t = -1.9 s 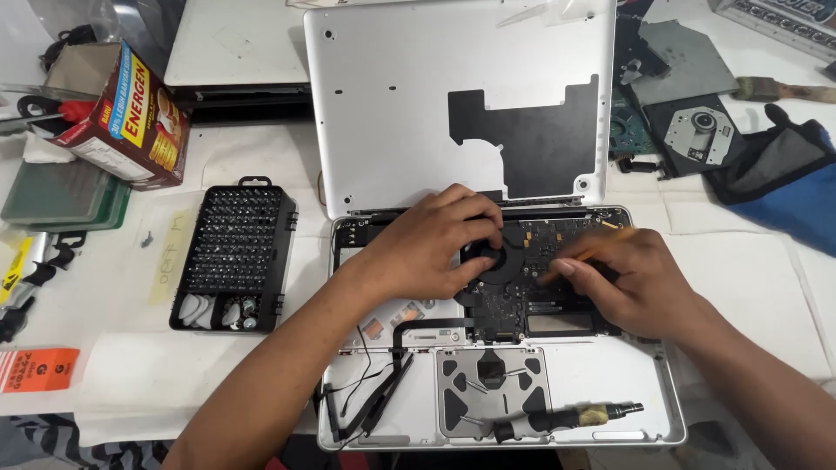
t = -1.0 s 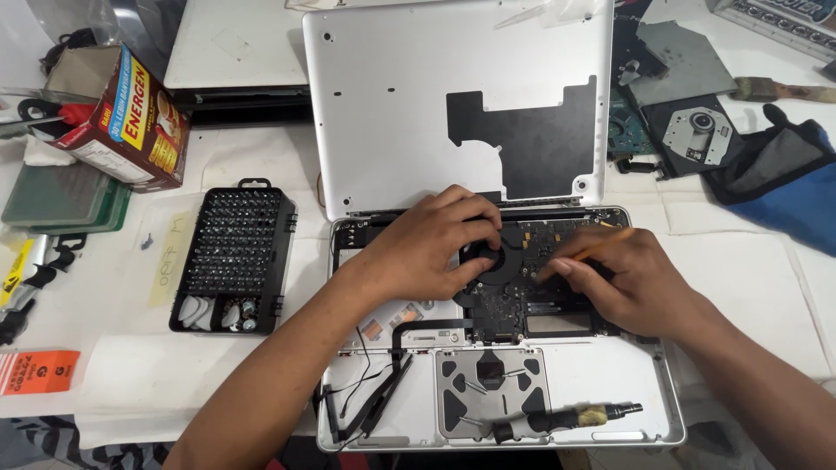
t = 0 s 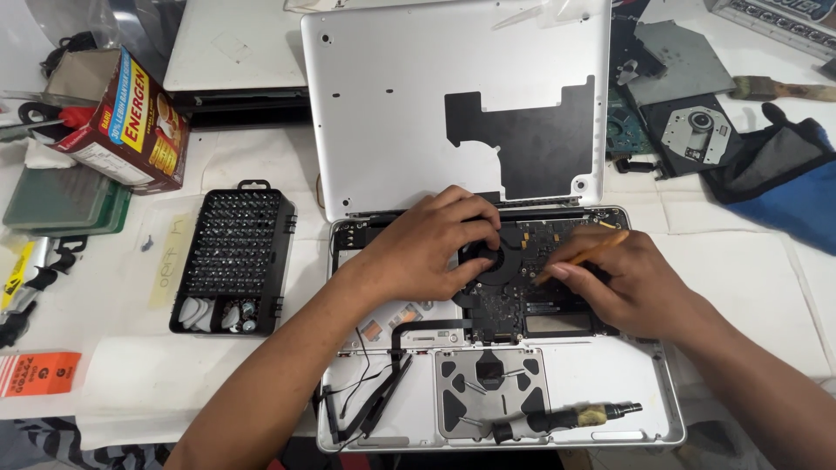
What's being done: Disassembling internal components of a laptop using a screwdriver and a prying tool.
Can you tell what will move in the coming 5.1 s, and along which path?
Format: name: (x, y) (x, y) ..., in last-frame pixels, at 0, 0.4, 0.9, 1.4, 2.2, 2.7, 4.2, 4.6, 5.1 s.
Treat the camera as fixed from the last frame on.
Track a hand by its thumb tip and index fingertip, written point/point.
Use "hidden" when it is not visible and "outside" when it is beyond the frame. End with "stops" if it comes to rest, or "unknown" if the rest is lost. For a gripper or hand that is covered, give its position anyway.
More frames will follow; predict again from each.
orange-handled brush: (583, 257) (578, 258) (579, 255) (582, 256) (580, 262) (579, 275) (568, 311) stops
right hand: (554, 269)/(541, 277) (552, 276)/(554, 289) (553, 273)/(551, 289) (551, 268)/(535, 270) (552, 276)/(538, 288) (548, 289)/(529, 294) (531, 323)/(522, 332) (533, 330)/(524, 338) (528, 329)/(512, 332)

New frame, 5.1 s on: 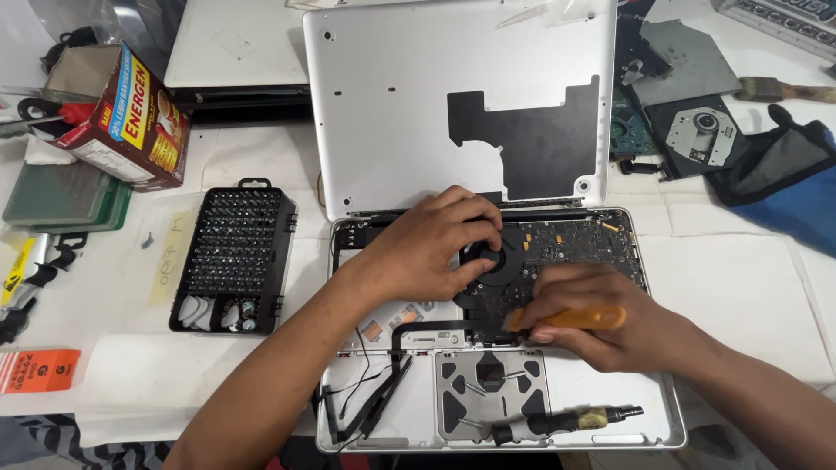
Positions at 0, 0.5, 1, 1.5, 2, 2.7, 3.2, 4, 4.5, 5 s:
orange-handled brush: (567, 319) (569, 316) (566, 315) (566, 314) (567, 313) (565, 313) (566, 314) (559, 304) (518, 316) (524, 311)
right hand: (528, 332)/(512, 334) (532, 327)/(514, 335) (531, 326)/(516, 336) (531, 326)/(520, 335) (530, 324)/(519, 334) (531, 325)/(519, 333) (529, 324)/(519, 333) (525, 322)/(513, 329) (485, 337)/(478, 338) (486, 328)/(481, 329)

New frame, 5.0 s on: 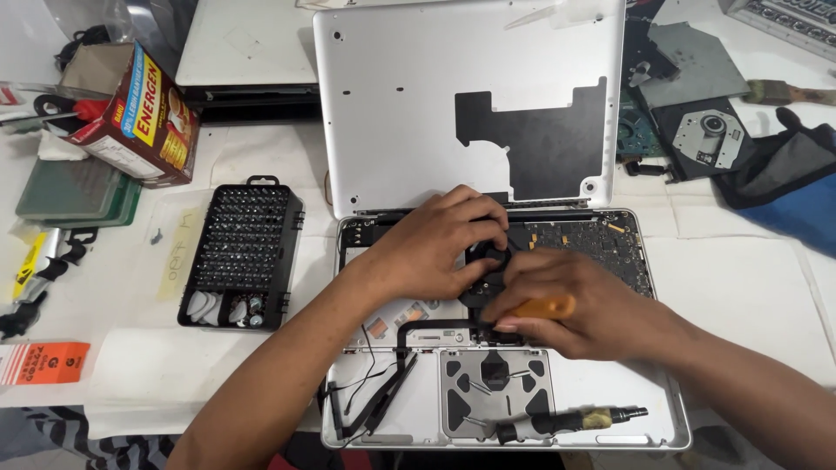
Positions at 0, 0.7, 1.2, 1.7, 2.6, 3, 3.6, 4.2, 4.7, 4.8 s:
orange-handled brush: (530, 309) (551, 255) (552, 249) (552, 228) (602, 198) (622, 187) (659, 184) (660, 192) (637, 207) (639, 197)
left hand: (492, 266)/(494, 255) (490, 265)/(500, 246) (462, 236)/(506, 232) (446, 227)/(498, 213) (450, 237)/(503, 210) stops
right hand: (493, 326)/(488, 326) (515, 269)/(511, 271) (514, 263)/(508, 263) (520, 238)/(509, 240) (569, 207)/(554, 212) (594, 202)/(588, 222) (628, 194)/(644, 235) (633, 209)/(627, 243) (614, 225)/(617, 263) (611, 217)/(602, 240)

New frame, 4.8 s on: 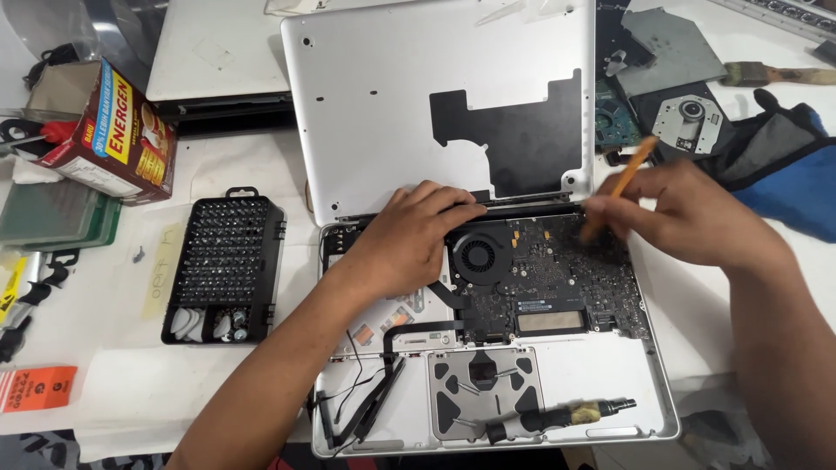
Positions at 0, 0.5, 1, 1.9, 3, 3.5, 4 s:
orange-handled brush: (618, 189) (597, 201) (576, 235) (580, 247) (571, 242) (559, 258) (567, 226)
left hand: (435, 238)/(484, 209) (436, 238)/(484, 209) (437, 239)/(486, 209) (437, 237)/(485, 209) (438, 237)/(486, 210) (490, 282)/(503, 260) (493, 287)/(500, 249)
right hand: (591, 211)/(585, 234) (566, 220)/(561, 225) (544, 253)/(531, 254) (547, 272)/(537, 283) (538, 257)/(521, 253) (518, 272)/(514, 273) (532, 233)/(528, 245)

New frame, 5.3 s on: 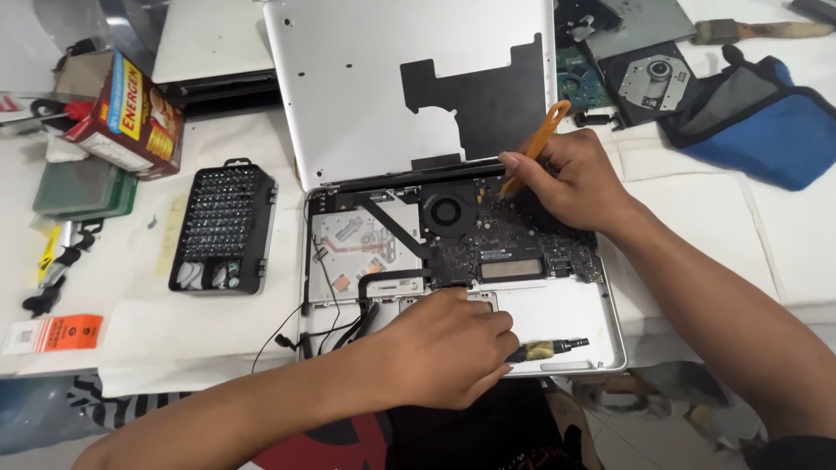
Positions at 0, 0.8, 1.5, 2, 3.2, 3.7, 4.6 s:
orange-handled brush: (534, 149) (550, 133) (555, 128) (575, 134) (522, 185) (537, 183) (524, 179)
black and white screwdriver with yellow tape: (522, 352) (499, 261) (423, 142) (406, 184) (411, 179) (421, 183) (415, 185)
left hand: (505, 369)/(493, 351) (481, 284)/(494, 270) (405, 154)/(419, 141) (395, 192)/(402, 179) (419, 182)/(423, 172) (425, 187)/(428, 179) (432, 197)/(423, 173)
right hand: (506, 160)/(511, 179) (517, 141)/(522, 160) (520, 133)/(523, 152) (525, 138)/(532, 143) (490, 201)/(485, 206) (505, 202)/(502, 201) (489, 195)/(480, 197)

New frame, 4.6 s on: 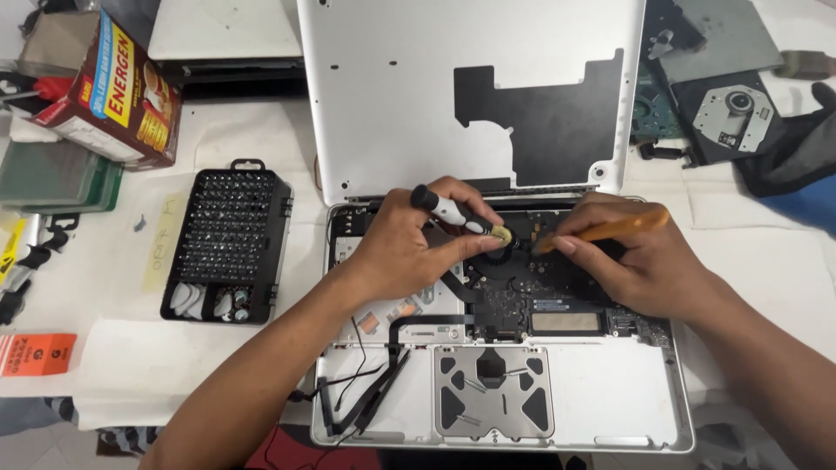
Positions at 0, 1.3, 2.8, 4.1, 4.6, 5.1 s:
orange-handled brush: (604, 231) (621, 239) (574, 358) (630, 243) (636, 250) (638, 243)
black and white screwdriver with yellow tape: (470, 222) (470, 216) (463, 207) (455, 227) stops
small metal screwdriver bit: (517, 372) (517, 372) (536, 365) (565, 250) (569, 246) (573, 240)
left hand: (496, 244)/(488, 216) (495, 239)/(486, 219) (489, 226)/(480, 208) (482, 253)/(448, 231) (482, 252)/(447, 231) (486, 258)/(449, 232)
right hand: (558, 244)/(544, 243) (572, 248)/(560, 251) (547, 390)/(546, 368) (573, 262)/(581, 251) (579, 253)/(585, 243) (584, 246)/(589, 240)

